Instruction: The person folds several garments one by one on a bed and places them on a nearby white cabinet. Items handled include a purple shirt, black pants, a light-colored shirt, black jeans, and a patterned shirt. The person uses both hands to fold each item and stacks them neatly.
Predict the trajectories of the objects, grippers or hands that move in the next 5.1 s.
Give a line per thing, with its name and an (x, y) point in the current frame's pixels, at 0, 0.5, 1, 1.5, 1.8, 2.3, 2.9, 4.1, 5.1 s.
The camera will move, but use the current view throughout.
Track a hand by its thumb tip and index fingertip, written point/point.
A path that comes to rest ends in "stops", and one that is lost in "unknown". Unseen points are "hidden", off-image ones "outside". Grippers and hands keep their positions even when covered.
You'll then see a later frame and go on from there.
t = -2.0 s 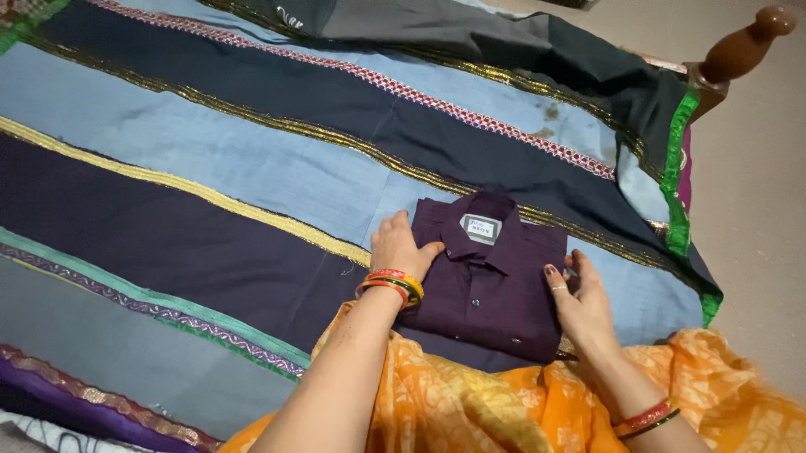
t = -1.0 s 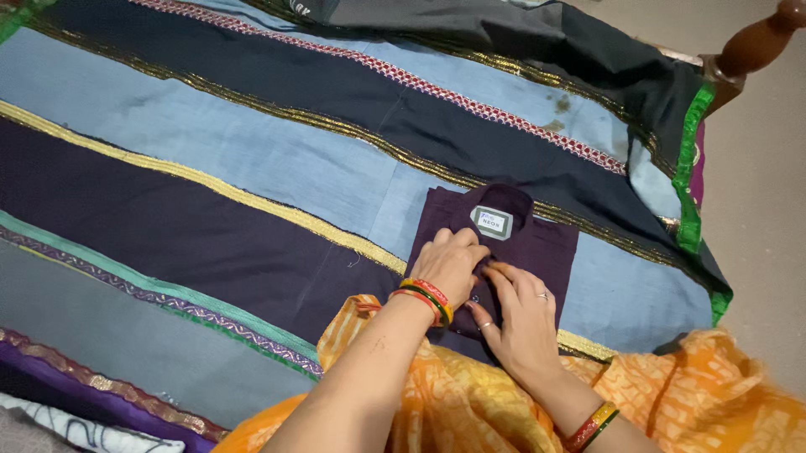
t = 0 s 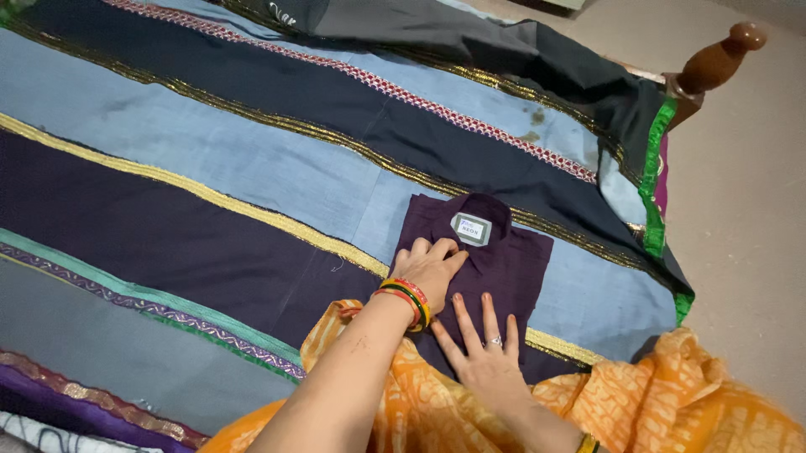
folded purple shirt: (471, 273) (471, 273) (476, 266) (484, 263) (501, 261) (572, 263) (771, 376) outside outside
left hand: (438, 294)/(466, 256) (437, 243)/(438, 225) (426, 241)/(399, 232) (437, 232)/(410, 203) (443, 227)/(418, 190) (493, 219)/(481, 184) (550, 305)/(521, 210) outside outside
right hand: (465, 359)/(433, 318) (514, 305)/(545, 274) (512, 267)/(521, 258) (523, 270)/(549, 238) (542, 272)/(576, 233) (627, 283)/(683, 231) outside outside outside

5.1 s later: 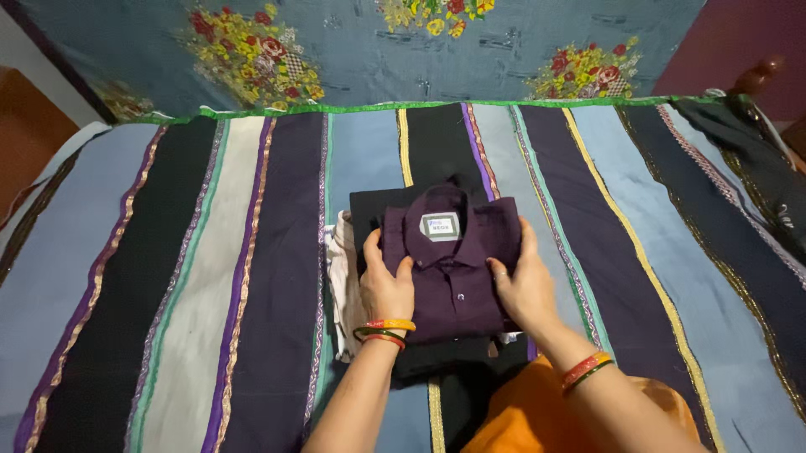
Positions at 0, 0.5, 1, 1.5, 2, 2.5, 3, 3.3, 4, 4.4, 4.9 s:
folded purple shirt: (451, 264) (424, 246) (434, 237) stops
left hand: (409, 258)/(378, 227) (383, 233)/(348, 198) (442, 233)/(424, 199) (445, 226)/(428, 192) (444, 223)/(423, 189) (576, 266)/(590, 184) unknown
right hand: (491, 259)/(526, 213) (467, 239)/(504, 189) (444, 248)/(454, 211) (448, 240)/(460, 206) (449, 251)/(458, 217) (590, 279)/(637, 230) unknown

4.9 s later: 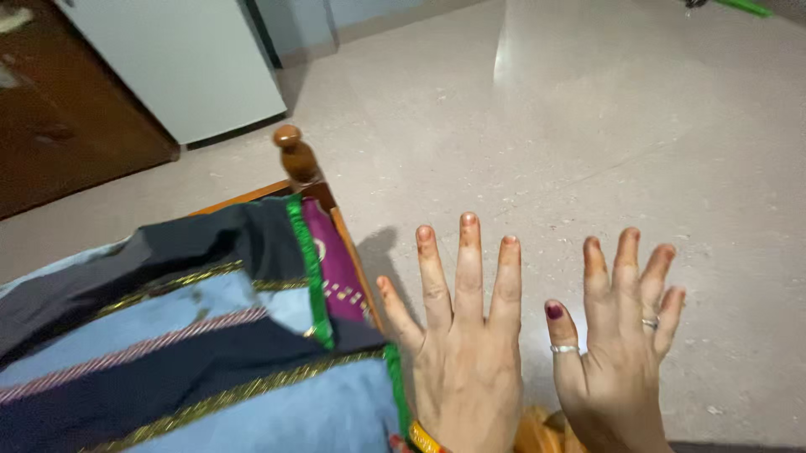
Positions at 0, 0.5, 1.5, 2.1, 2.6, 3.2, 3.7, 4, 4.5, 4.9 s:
left hand: (505, 314)/(507, 238) (530, 260)/(516, 158) (606, 263)/(652, 193) (592, 276)/(635, 167) (608, 230)/(611, 124) (484, 386)/(364, 337) unknown
right hand: (554, 306)/(595, 244) (550, 336)/(608, 309) (639, 282)/(726, 220) (663, 264)/(747, 170) (631, 233)/(666, 123) (464, 321)/(382, 233) outside outside unknown

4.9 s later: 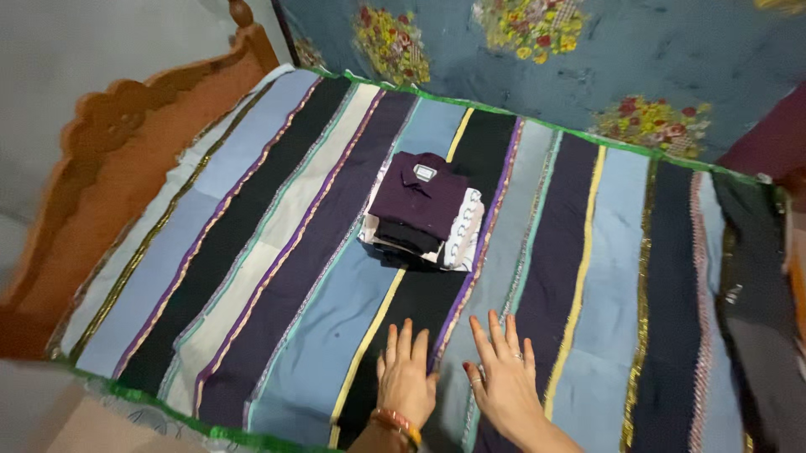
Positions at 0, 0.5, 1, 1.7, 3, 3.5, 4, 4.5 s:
folded purple shirt: (419, 194) (419, 194) (486, 205) (473, 256) (449, 407) (472, 441) outside outside
stack of folded black and white clothes: (422, 233) (422, 233) (470, 254) (464, 301) (447, 431) outside stops
left hand: (435, 379)/(422, 332) (394, 253)/(397, 269) (421, 240)/(416, 252) (418, 300)/(415, 309) (411, 418)/(390, 409) (431, 444)/(420, 447) outside outside
right hand: (467, 366)/(473, 315) (480, 269)/(498, 264) (505, 270)/(513, 281) (514, 308)/(505, 310) (481, 419)/(506, 429) (508, 451)/(515, 444) outside outside

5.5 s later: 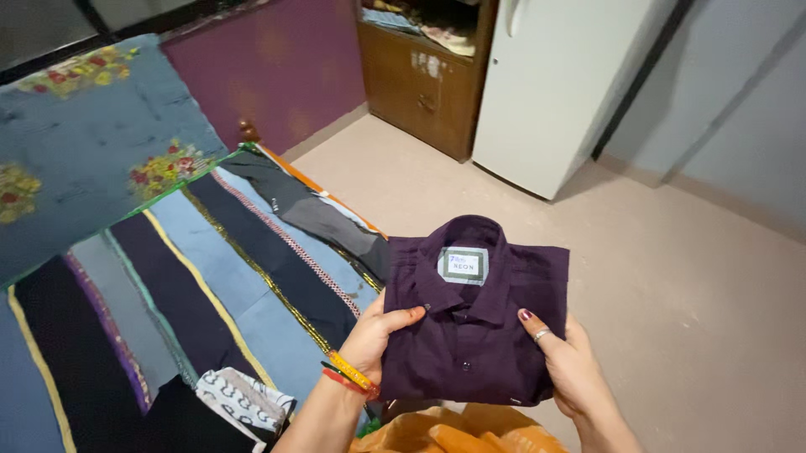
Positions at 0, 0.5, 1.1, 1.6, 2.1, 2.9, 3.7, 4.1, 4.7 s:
folded purple shirt: (472, 315) (578, 301) (621, 231) (724, 205) outside (795, 85) outside outside outside
left hand: (422, 311)/(426, 277) (528, 280)/(510, 236) (566, 222)/(580, 162) (668, 191)/(693, 133) (755, 177)/(781, 120) (743, 80)/(763, 30) (752, 19)/outside outside outside
right hand: (526, 314)/(519, 305) (632, 314)/(665, 293) (670, 255)/(681, 219) (766, 235)/(786, 209) outside outside outside outside outside

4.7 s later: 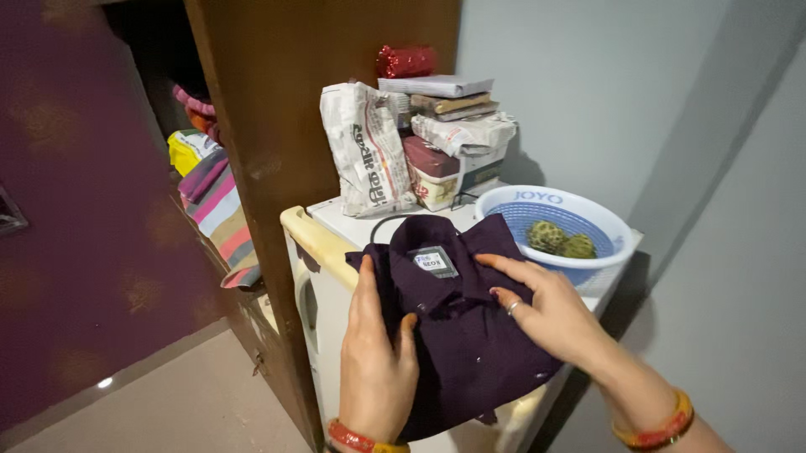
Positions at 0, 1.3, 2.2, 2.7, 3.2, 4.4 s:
folded purple shirt: (463, 321) (394, 281) (365, 291) stops
left hand: (407, 319)/(362, 258) (341, 299)/(308, 252) (405, 319)/(335, 277) (395, 317)/(318, 272) (338, 333)/(268, 296) outside
right hand: (494, 296)/(483, 258) (416, 260)/(399, 235) (386, 285)/(390, 249) (380, 280)/(382, 237) (343, 306)/(346, 249) outside

